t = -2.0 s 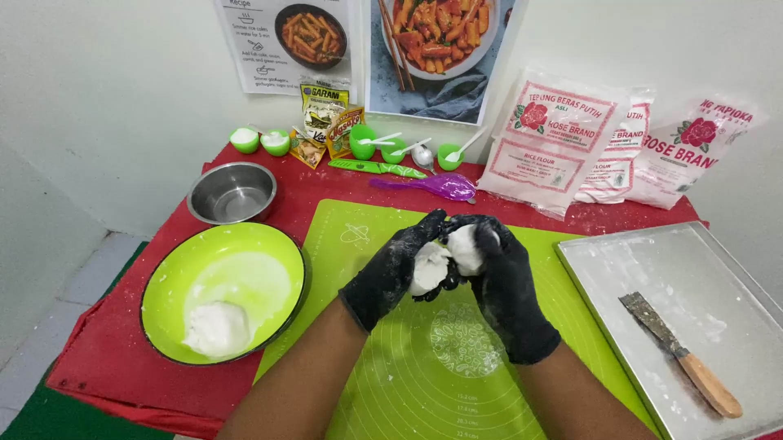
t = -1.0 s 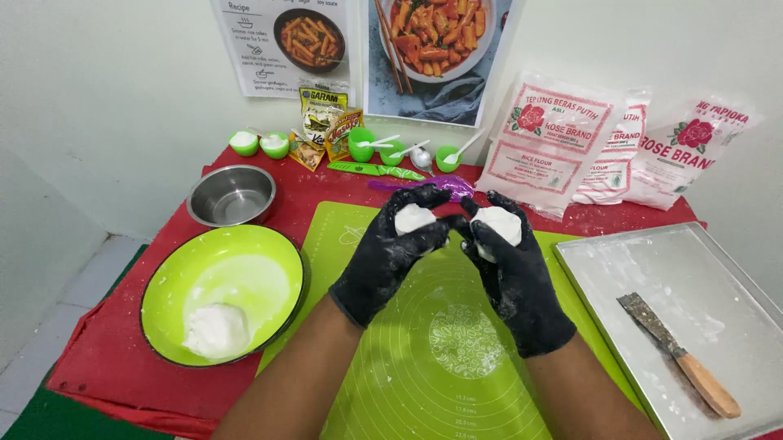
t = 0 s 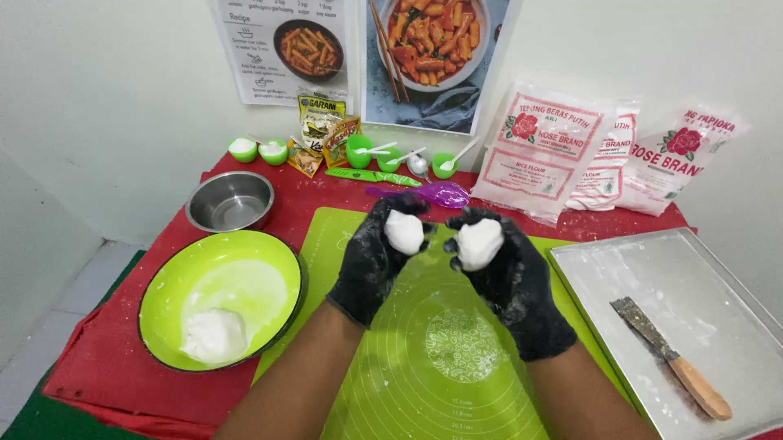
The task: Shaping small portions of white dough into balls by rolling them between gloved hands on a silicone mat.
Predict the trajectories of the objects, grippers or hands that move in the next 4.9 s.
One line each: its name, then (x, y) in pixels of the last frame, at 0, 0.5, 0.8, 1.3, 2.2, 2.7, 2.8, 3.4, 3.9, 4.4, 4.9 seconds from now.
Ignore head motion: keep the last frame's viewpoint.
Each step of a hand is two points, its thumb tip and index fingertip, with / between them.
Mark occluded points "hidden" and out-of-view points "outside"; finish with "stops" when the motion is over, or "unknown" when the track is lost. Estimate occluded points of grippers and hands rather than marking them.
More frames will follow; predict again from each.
white dough portion: (404, 231) (381, 238) (396, 253) (406, 224) (397, 223) (381, 237) (384, 241) (421, 248) (427, 256) (455, 257) (460, 284)
white dough portion: (478, 243) (496, 253) (496, 270) (468, 238) (469, 240) (506, 238) (513, 245) (468, 234) hidden hidden hidden
left hand: (388, 204)/(408, 198) (374, 194)/(394, 196) (401, 202)/(406, 212) (388, 195)/(391, 174) (380, 200)/(402, 197) (387, 206)/(390, 180) (382, 200)/(391, 181) (394, 210)/(426, 220) (415, 214)/(432, 225) (454, 234)/(434, 198) (448, 270)/(445, 220)
right hand: (508, 210)/(489, 225) (513, 212)/(489, 225) (499, 215)/(490, 246) (481, 216)/(473, 189) (481, 226)/(460, 213) (528, 206)/(512, 200) (539, 203)/(511, 214) (482, 231)/(480, 204) (495, 244)/(508, 194) (490, 227)/(448, 214) (478, 251)/(445, 262)

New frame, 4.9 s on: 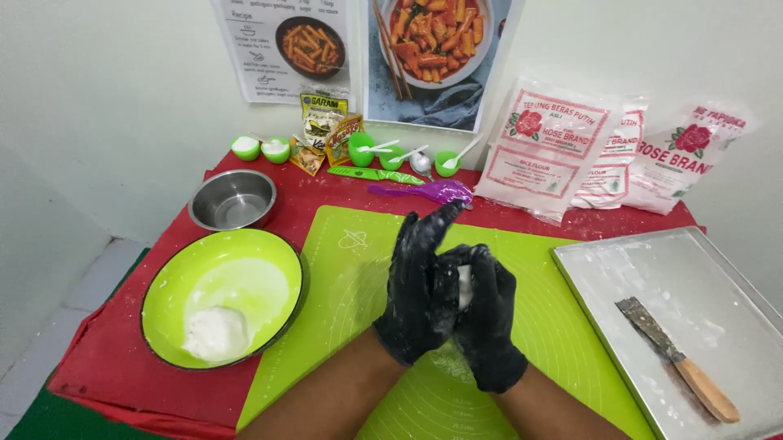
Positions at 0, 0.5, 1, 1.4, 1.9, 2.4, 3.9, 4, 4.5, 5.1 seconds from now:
white dough portion: (464, 285) (432, 246) (435, 274) (470, 281) (438, 268) (438, 246) (433, 286) (438, 290) (457, 267) (458, 281)
left hand: (451, 271)/(448, 220) (444, 206)/(466, 209) (395, 214)/(429, 216) (440, 234)/(481, 239) (445, 226)/(442, 208) (458, 252)/(447, 213) (416, 222)/(451, 241) (423, 224)/(457, 252) (476, 246)/(463, 227) (470, 248)/(473, 253)
right hand: (481, 251)/(449, 262) (428, 284)/(450, 209) (396, 285)/(411, 240) (437, 272)/(446, 268) (423, 281)/(440, 219) (437, 273)/(469, 211) (421, 272)/(419, 256) (433, 266)/(445, 278) (487, 238)/(469, 246) (423, 293)/(448, 226)

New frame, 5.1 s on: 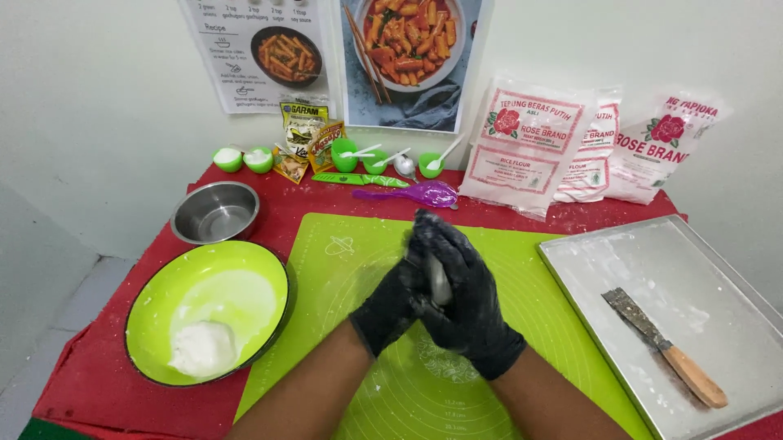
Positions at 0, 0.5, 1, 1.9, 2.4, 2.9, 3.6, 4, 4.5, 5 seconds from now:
white dough portion: (438, 281) (453, 279) (414, 262) (463, 281) (383, 255) (426, 292) (399, 258) (414, 260) (457, 277) (416, 274)
left hand: (448, 248)/(453, 252) (445, 241)/(458, 237) (432, 257)/(428, 230) (412, 231)/(451, 224) (376, 219)/(389, 246) (394, 224)/(423, 221) (385, 213)/(413, 207) (418, 238)/(419, 218) (403, 232)/(429, 220) (415, 233)/(433, 221)
right hand: (403, 296)/(423, 227) (417, 260)/(431, 275) (396, 282)/(421, 204) (423, 264)/(432, 268) (376, 322)/(394, 231) (399, 297)/(392, 258) (384, 302)/(405, 217) (425, 334)/(434, 221) (422, 250)/(425, 263) (416, 262)/(404, 208)

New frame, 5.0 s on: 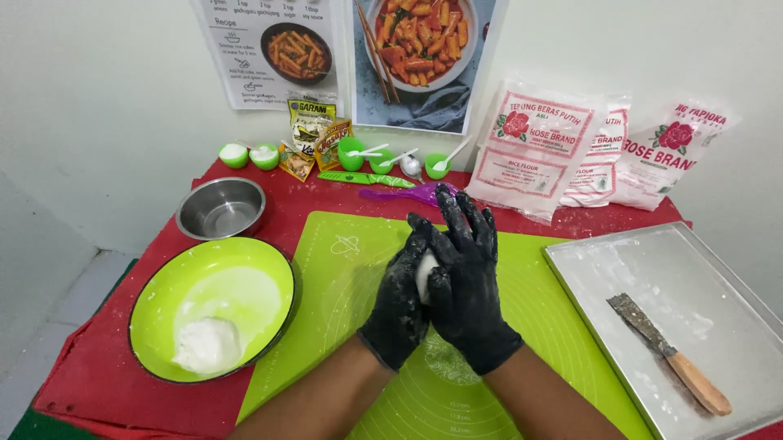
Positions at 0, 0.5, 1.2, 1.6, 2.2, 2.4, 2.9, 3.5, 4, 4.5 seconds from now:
white dough portion: (426, 276) (428, 276) (420, 279) (412, 270) (440, 290) (454, 284) (419, 265) (435, 284) (420, 266) (421, 264)
left hand: (425, 235)/(443, 223) (399, 220)/(431, 235) (401, 217)/(459, 212) (399, 230)/(426, 231) (377, 224)/(422, 210) (392, 225)/(435, 218) (419, 228)/(442, 222) (374, 225)/(416, 215) (421, 243)/(422, 224) (400, 217)/(432, 233)
right hand: (428, 265)/(418, 210) (396, 279)/(398, 228) (430, 288)/(420, 221) (411, 298)/(425, 220) (401, 275)/(410, 254) (418, 267)/(430, 273) (417, 264)/(430, 197) (404, 272)/(410, 255) (408, 299)/(416, 227) (419, 333)/(428, 234)

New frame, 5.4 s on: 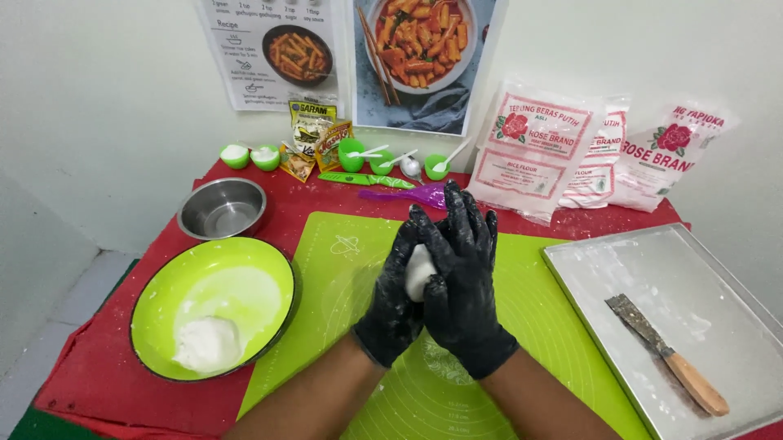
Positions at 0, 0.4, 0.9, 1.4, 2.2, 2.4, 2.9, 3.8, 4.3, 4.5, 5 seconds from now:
white dough portion: (418, 273) (426, 270) (444, 279) (412, 258) (464, 277) (453, 293) (423, 254) (457, 287) (403, 264) (424, 263) (445, 283)
left hand: (433, 229)/(454, 206) (431, 243)/(441, 229) (379, 227)/(412, 218) (413, 215)/(434, 209) (404, 234)/(430, 221) (423, 225)/(455, 213) (458, 228)/(446, 218) (403, 225)/(437, 217) (400, 219)/(422, 213) (431, 246)/(432, 225) (398, 230)/(435, 224)
right hand: (426, 270)/(421, 205) (470, 256)/(465, 203) (410, 270)/(419, 251) (395, 297)/(413, 213) (431, 257)/(432, 267) (445, 277)/(438, 269) (426, 291)/(450, 212) (421, 276)/(428, 274) (382, 309)/(407, 222) (416, 312)/(428, 221) (412, 266)/(416, 263)

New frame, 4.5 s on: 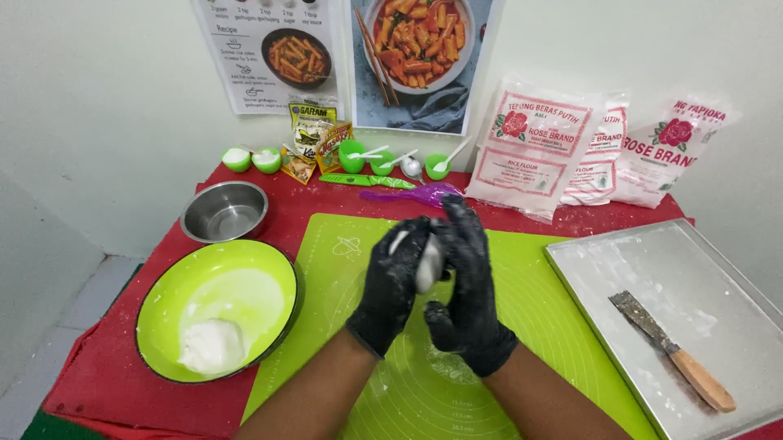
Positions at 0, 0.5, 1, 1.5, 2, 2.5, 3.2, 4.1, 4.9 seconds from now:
white dough portion: (426, 263) (447, 283) (426, 277) (434, 266) (472, 277) (427, 267) (479, 263) (419, 258) (409, 263)
left hand: (433, 246)/(433, 225) (399, 231)/(436, 224) (426, 236)/(448, 224) (425, 220)/(436, 226) (407, 231)/(440, 215) (431, 241)/(439, 230) (409, 230)/(433, 215) (400, 214)/(426, 228) (401, 216)/(430, 211)
right hand: (417, 312)/(428, 221) (414, 266)/(417, 263) (441, 266)/(425, 209) (469, 279)/(466, 209) (434, 263)/(443, 265) (415, 281)/(422, 207) (441, 243)/(449, 247) (417, 310)/(423, 230) (391, 292)/(406, 217)

